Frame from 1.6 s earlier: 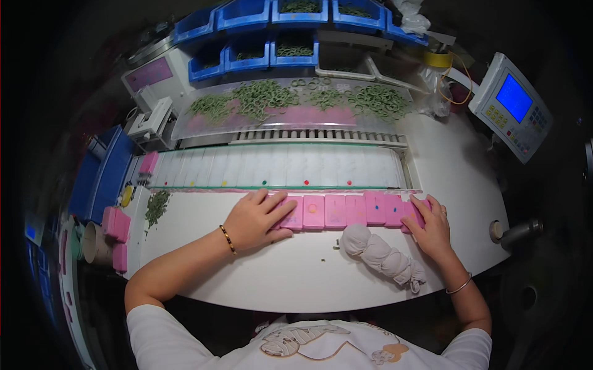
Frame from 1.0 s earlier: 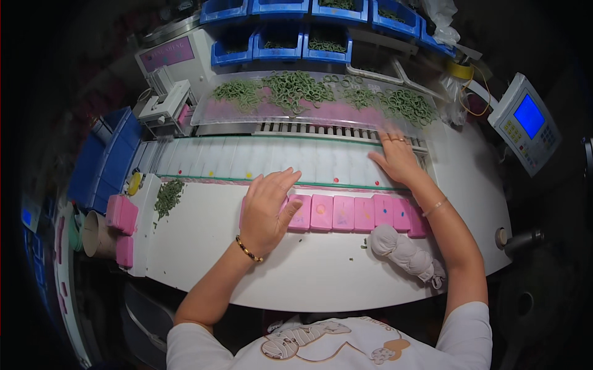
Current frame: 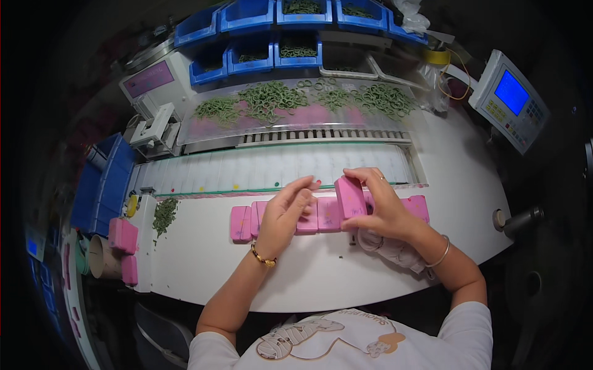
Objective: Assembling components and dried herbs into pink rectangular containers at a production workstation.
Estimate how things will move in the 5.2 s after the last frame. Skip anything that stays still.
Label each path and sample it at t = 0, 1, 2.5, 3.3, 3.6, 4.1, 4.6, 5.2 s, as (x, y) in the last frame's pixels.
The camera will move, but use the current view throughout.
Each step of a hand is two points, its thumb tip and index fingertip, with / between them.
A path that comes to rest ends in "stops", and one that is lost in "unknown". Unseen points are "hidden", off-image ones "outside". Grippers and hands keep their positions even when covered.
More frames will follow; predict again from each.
pink rectangular mold with yellow mark: (350, 199) hidden hidden hidden (420, 210) stops
pink rectangular mold with red circle: hidden (344, 135) (331, 136) hidden hidden (294, 138) (295, 139) (341, 235)
left hand: (306, 194)/(311, 181) (338, 211)/(344, 199) (331, 205)/(336, 197) (329, 203)/(334, 197) (320, 197)/(327, 194) (315, 193)/(322, 193) (313, 192)/(319, 188) (332, 238)/(351, 214)
right hand: (345, 225)/(347, 173) (341, 144)/(349, 123) (328, 151)/(336, 121) (300, 119)/(301, 116) (279, 125)/(280, 116) (290, 153)/(294, 118) (293, 157)/(299, 126) (343, 265)/(344, 207)

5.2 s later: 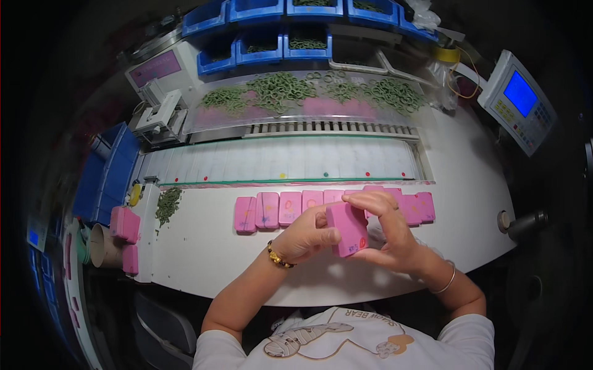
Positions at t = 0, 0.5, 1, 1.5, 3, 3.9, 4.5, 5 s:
pink rectangular mold with red circle: (347, 228) (341, 242) (323, 238) (327, 255) (333, 251) (329, 267) (333, 268) (334, 261)
small green wax ring casting: hidden (342, 248) (322, 229) (327, 247) (336, 244) stops
left hand: (339, 230)/(357, 207) (345, 269)/(351, 217) (301, 213)/(323, 208) (320, 223)/(320, 234) (309, 222)/(313, 222) (335, 248)/(330, 242) stops
right hand: (349, 258)/(352, 199) (346, 259)/(355, 226) (327, 281)/(324, 262) (340, 246)/(337, 229) (344, 238)/(349, 233) (354, 239)/(353, 229) (354, 245)/(357, 240) (363, 230)/(367, 233)

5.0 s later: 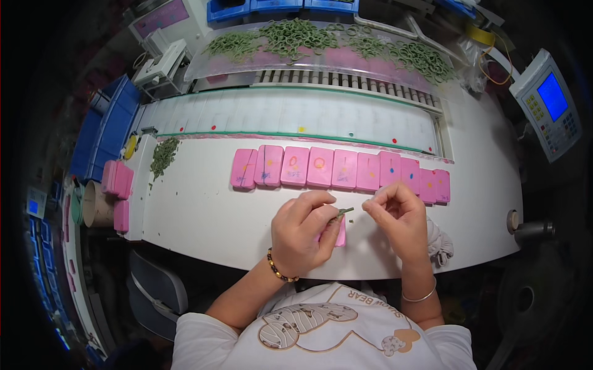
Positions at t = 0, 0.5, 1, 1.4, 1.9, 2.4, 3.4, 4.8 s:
pink rectangular mold with red circle: (336, 232) (324, 228) (328, 243) (331, 239) (333, 240) (331, 240) (331, 241) (317, 91)
left hand: (336, 219)/(337, 213) (322, 212)/(329, 198) (338, 226)/(338, 214) (334, 224)/(335, 217) (335, 224)/(337, 217) (335, 222)/(336, 215) (339, 224)/(338, 216) (322, 50)/(328, 73)
right hand: (373, 200)/(377, 205) (365, 205)/(363, 209) (362, 208)/(359, 208) (350, 212)/(343, 209) (345, 218)/(337, 210) (344, 221)/(339, 213) (341, 222)/(334, 215) (345, 222)/(346, 210)

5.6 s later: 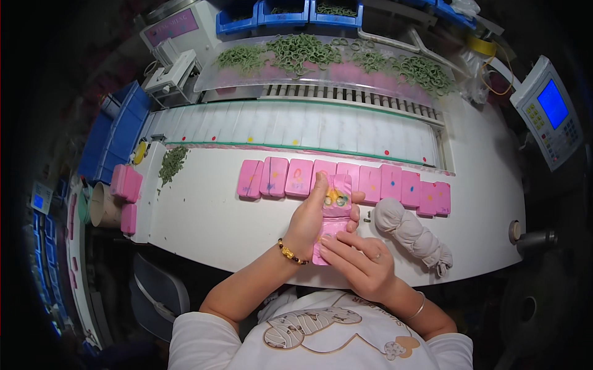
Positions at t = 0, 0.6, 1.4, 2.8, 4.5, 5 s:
pink rectangular mold with red circle: (335, 215) (339, 233) (324, 199) (349, 232) (348, 200) (232, 114)
twisted white cloth powder pouch: (412, 235) (429, 210) (356, 246) (399, 239) stops
left hand: (318, 172)/(359, 196) (336, 191)/(359, 211) (303, 181)/(338, 174) (339, 213)/(342, 214) (357, 222)/(337, 197) (243, 122)/(227, 115)
right hand: (343, 262)/(331, 245) (410, 235)/(402, 206) (371, 262)/(343, 242) (358, 258)/(358, 256) (360, 212)/(374, 195) (449, 209)/(461, 180)

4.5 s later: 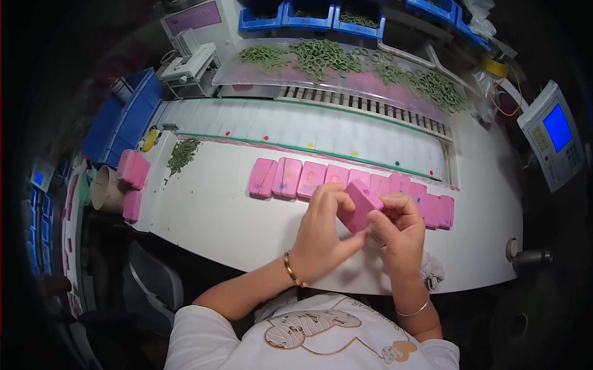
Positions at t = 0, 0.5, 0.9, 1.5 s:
pink rectangular mold with yellow mark: (446, 212) (446, 212) (450, 210) (399, 227)
pink rectangular mold with red circle: (359, 205) (245, 112) (239, 110) (239, 110)
left hand: (364, 228)/(347, 202) (255, 121)/(239, 113) (265, 131)/(259, 114) (379, 236)/(388, 219)
right hand: (368, 218)/(383, 202) (451, 222)/(464, 194) (441, 228)/(447, 191) (390, 245)/(405, 217)

